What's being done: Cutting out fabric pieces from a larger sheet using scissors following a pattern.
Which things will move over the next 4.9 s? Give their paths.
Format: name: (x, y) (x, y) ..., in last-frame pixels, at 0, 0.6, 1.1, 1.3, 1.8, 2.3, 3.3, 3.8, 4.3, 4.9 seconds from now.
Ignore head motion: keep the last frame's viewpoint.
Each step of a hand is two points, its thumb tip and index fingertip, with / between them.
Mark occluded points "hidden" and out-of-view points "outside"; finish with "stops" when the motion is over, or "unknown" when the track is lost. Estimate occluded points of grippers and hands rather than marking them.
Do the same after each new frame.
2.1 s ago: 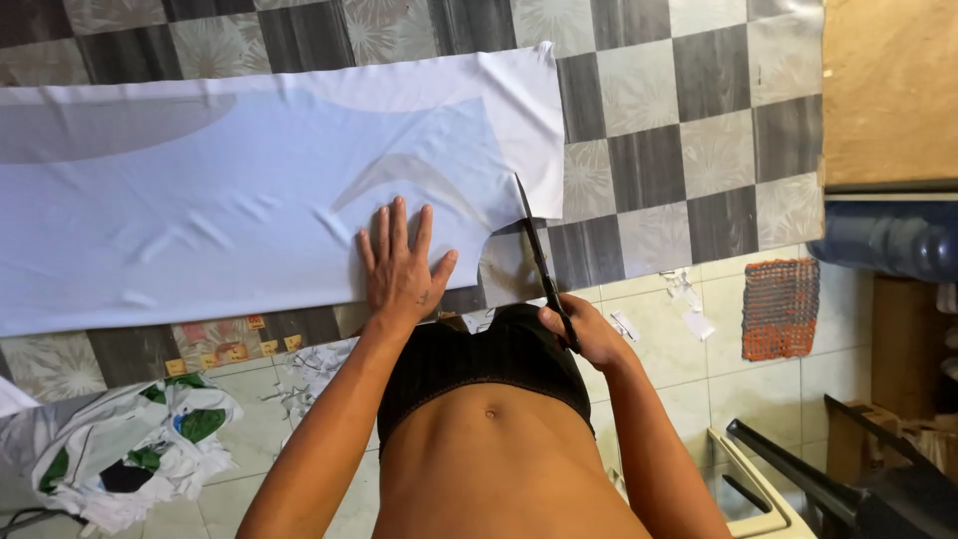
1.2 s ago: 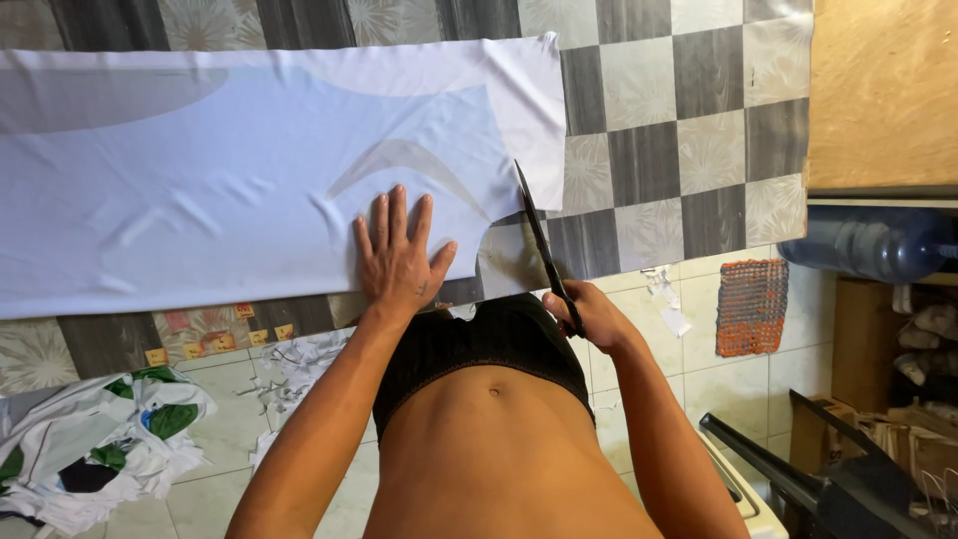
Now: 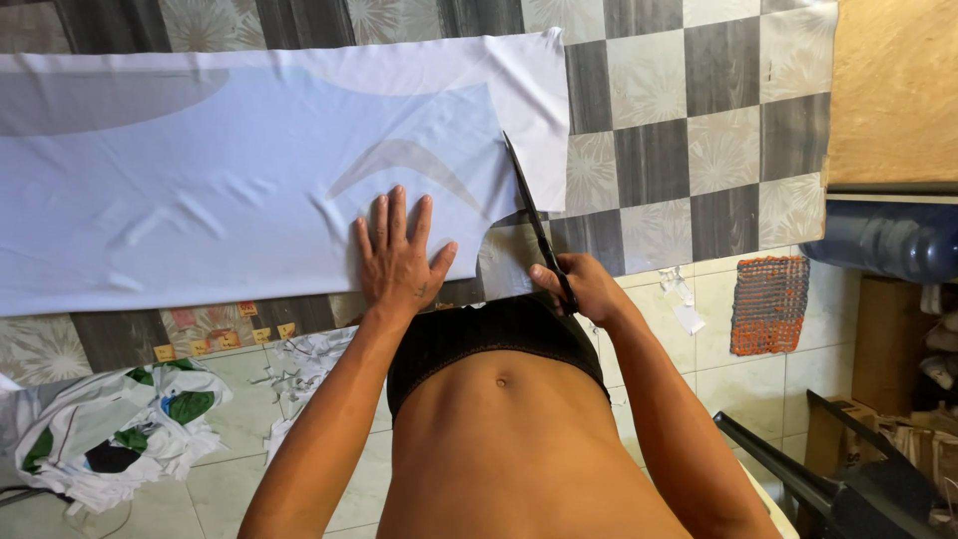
black tailor's scissors: (540, 234) (529, 203) (526, 189) (521, 177) (516, 160) (506, 133) (635, 63) (640, 128) (603, 123) (588, 120)
wide white fabric offcut: hidden hidden hidden hidden hidden (532, 98) (590, 31) (643, 17) stops
left hand: (454, 245)/(426, 197) (455, 245)/(425, 196) (456, 244)/(426, 196) (455, 244)/(426, 196) (456, 244)/(427, 196) (457, 248)/(427, 200) (546, 212)/(519, 168) (525, 190)/(488, 154) (527, 188)/(476, 157) (528, 187)/(479, 154)
right hand: (527, 268)/(552, 289) (516, 240)/(541, 261) (506, 220)/(531, 246) (500, 209)/(528, 233) (495, 188)/(522, 214) (486, 161)/(513, 190) (631, 92)/(660, 96) (676, 159)/(687, 145) (640, 159)/(654, 129) (629, 162)/(650, 126)

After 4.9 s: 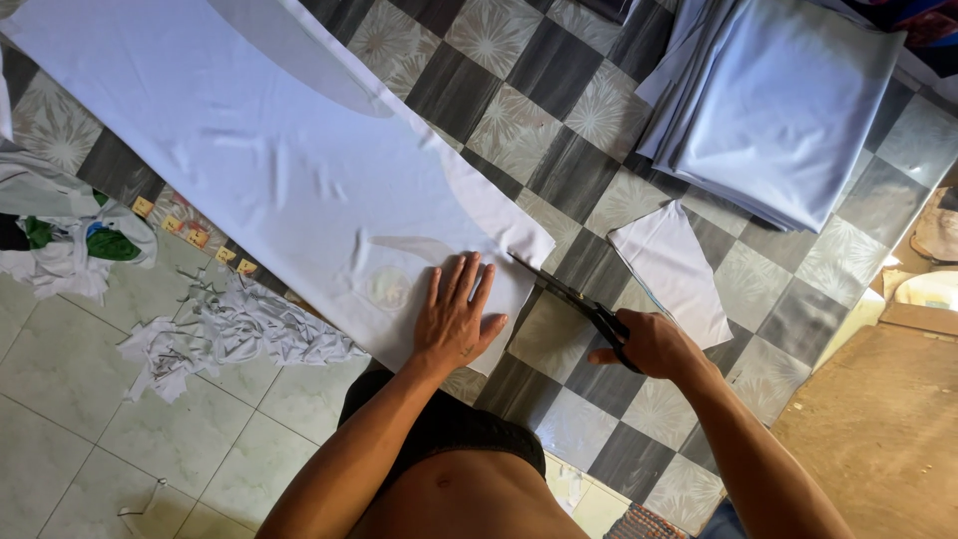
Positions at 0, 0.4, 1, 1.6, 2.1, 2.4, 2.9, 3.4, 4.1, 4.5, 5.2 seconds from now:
black tailor's scissors: (584, 305) (579, 298) (565, 288) (544, 281) (535, 277) (528, 277) (510, 272) (484, 264) (452, 248) (448, 234) (437, 210)
large pale blue fabric panel: (284, 168) (284, 168) (284, 168) (284, 168) (284, 168) (284, 168) (187, 187) (179, 184) (161, 165) (160, 154) (173, 143)
left hand: (506, 316)/(491, 265) (508, 317)/(487, 263) (506, 317)/(486, 261) (507, 322)/(486, 262) (507, 324)/(488, 264) (498, 314)/(485, 266) (377, 306)/(344, 265) (380, 318)/(333, 274) stops
right hand: (589, 359)/(623, 346) (585, 354)/(616, 335) (574, 342)/(606, 329) (540, 335)/(575, 322) (531, 323)/(564, 318) (523, 318)/(552, 318) (501, 319)/(529, 325) (474, 304)/(503, 318) (433, 273)/(457, 302) (429, 259)/(452, 288) (417, 228)/(443, 261)

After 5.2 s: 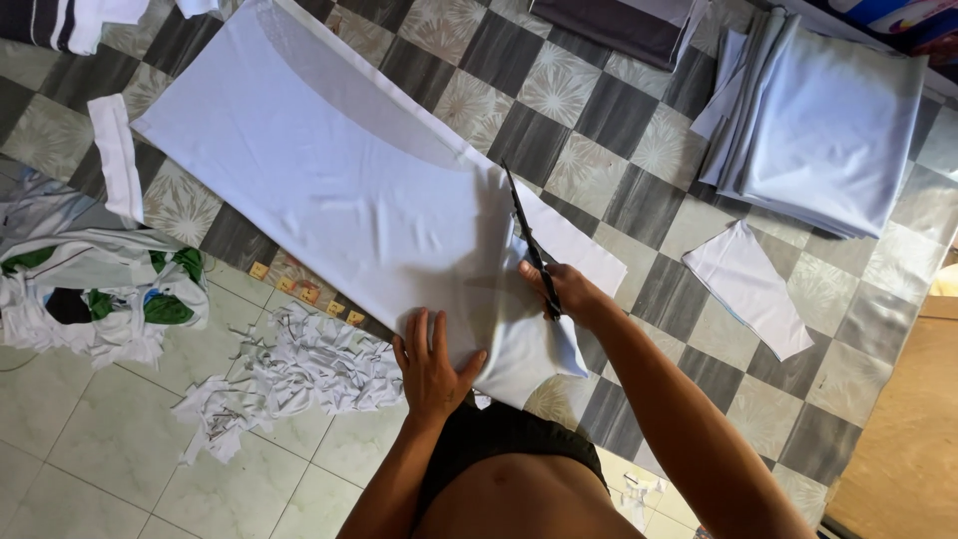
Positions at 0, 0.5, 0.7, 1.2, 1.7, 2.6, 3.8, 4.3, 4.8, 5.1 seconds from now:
black tailor's scissors: (533, 246) (539, 240) (581, 267) (607, 262) (573, 241) (568, 236) (545, 215) (533, 203) (525, 197) (515, 190)
curved white fabric offcut: (576, 249) (576, 249) (576, 249) (596, 239) (594, 253) stops
left hand: (486, 352)/(442, 314) (506, 346)/(480, 308) (572, 352)/(565, 305) (567, 317)/(545, 271) stops
right hand: (518, 263)/(539, 292) (526, 264)/(552, 287) (578, 306)/(609, 317) (614, 288)/(632, 307) (574, 266)/(596, 275) (565, 267)/(590, 270) (551, 246)/(573, 254) (534, 234)/(565, 239) (528, 231)/(555, 231) (512, 222)/(550, 224)

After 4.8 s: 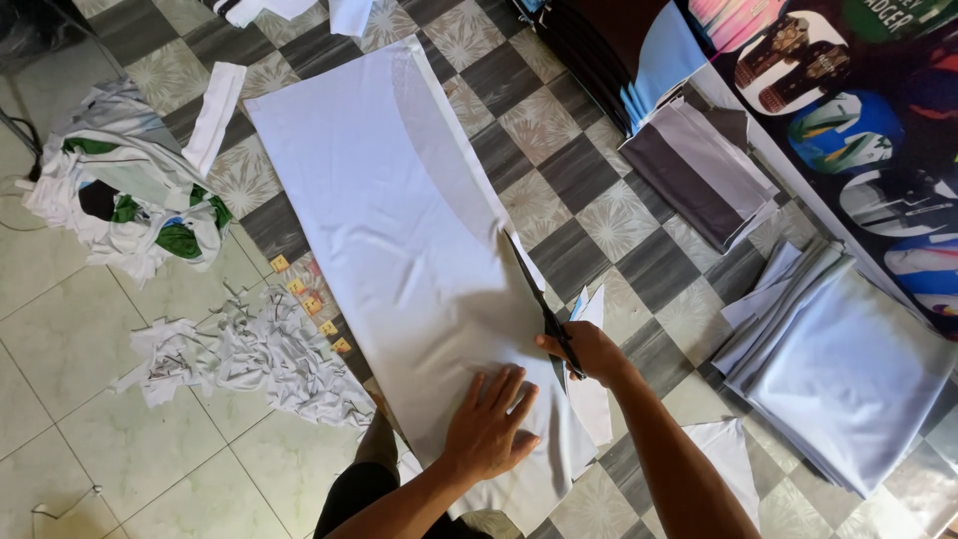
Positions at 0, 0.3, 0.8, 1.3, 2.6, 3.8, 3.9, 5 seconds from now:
black tailor's scissors: (545, 310) (539, 300) (534, 290) (525, 276) (503, 243) (483, 205) (483, 205) (467, 175)
right hand: (535, 342)/(559, 352) (524, 329)/(558, 346) (520, 317)/(551, 334) (512, 299)/(540, 316) (485, 262)/(521, 281) (465, 219)/(500, 241) (465, 226)/(489, 246) (448, 186)/(486, 210)

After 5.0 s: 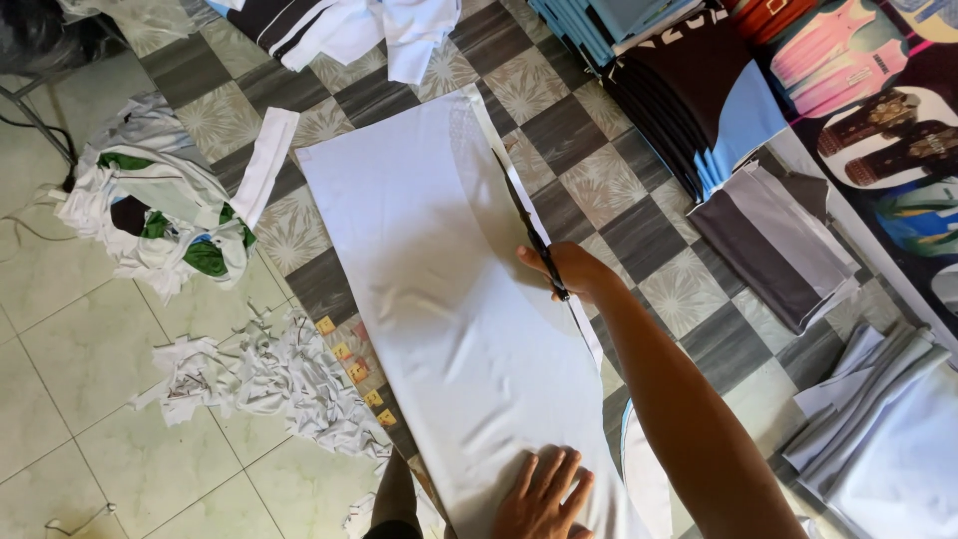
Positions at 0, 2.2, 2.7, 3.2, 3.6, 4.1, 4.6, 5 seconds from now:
black tailor's scissors: (534, 237) (509, 170) (507, 154) (515, 158) (512, 140) (507, 137) (513, 159) (595, 378)
right hand: (513, 247)/(552, 273) (489, 175)/(518, 209) (492, 159)/(519, 194) (491, 167)/(528, 207) (493, 150)/(508, 177) (491, 158)/(508, 172) (492, 186)/(523, 207) (562, 391)/(558, 410)

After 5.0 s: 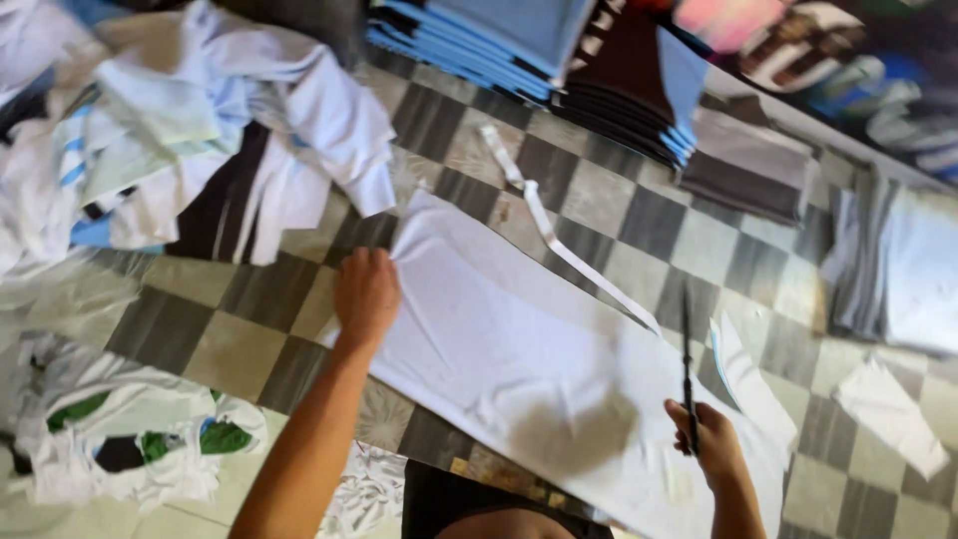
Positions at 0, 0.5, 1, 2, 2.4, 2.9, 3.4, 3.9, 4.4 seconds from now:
black tailor's scissors: (687, 377) (780, 499) (839, 517) (862, 495) (860, 481) stops
large pale blue fabric panel: (539, 367) (595, 400) (597, 404) (590, 397) (574, 395) (590, 398) (517, 376) (514, 368) (517, 377)
left hand: (391, 263)/(382, 267) (623, 442)/(623, 406) (488, 433)/(487, 399) (455, 419)/(447, 427) (428, 423)/(413, 403) (423, 419)/(417, 421) (344, 382)/(339, 370) (535, 508)/(539, 497) (460, 398)/(449, 390)
right hand: (670, 404)/(671, 418) (751, 506)/(745, 531) (801, 517)/outside (818, 506)/(835, 533) (787, 455)/(794, 435) (569, 302)/(571, 292) (480, 246)/(477, 238) (642, 384)/(640, 357) (577, 451)/(617, 448)

